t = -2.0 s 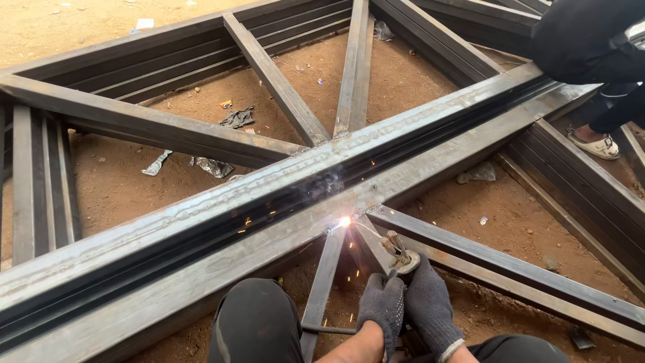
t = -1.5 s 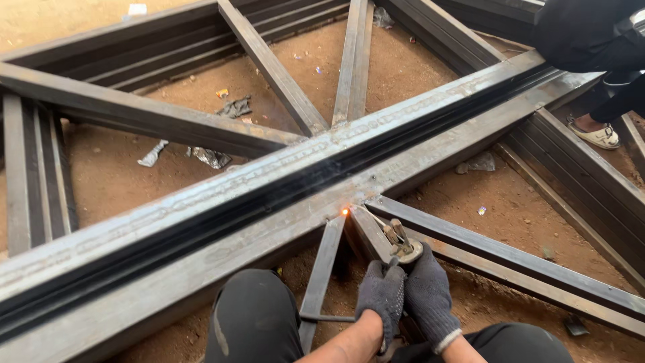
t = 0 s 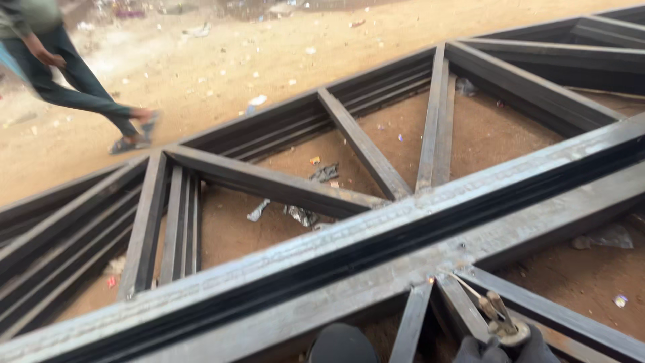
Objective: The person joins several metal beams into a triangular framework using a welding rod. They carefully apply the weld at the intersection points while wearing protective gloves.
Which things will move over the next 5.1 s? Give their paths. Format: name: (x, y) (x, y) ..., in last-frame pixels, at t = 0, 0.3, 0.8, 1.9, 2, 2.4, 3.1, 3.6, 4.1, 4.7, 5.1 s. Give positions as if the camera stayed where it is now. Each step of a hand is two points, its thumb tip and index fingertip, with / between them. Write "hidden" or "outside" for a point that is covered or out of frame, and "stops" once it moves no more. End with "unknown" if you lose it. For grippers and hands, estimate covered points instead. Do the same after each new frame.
left hand: (476, 324)/(470, 326) (507, 353)/(498, 357) (507, 357)/outside (502, 354)/(494, 361) (501, 354)/(494, 361) (499, 355)/(492, 357) (500, 354)/(495, 361) (497, 353)/outside (500, 353)/(492, 358) (493, 353)/(490, 362) (499, 352)/(490, 359)
right hand: (496, 341)/(511, 325) (513, 350)/(529, 333) (503, 349)/(526, 338) (496, 347)/(518, 336) (493, 347)/(515, 336) (501, 344)/(522, 333) (498, 346)/(516, 336) (492, 348)/(512, 338) (499, 345)/(516, 334) (489, 346)/(511, 335) (499, 343)/(512, 331)

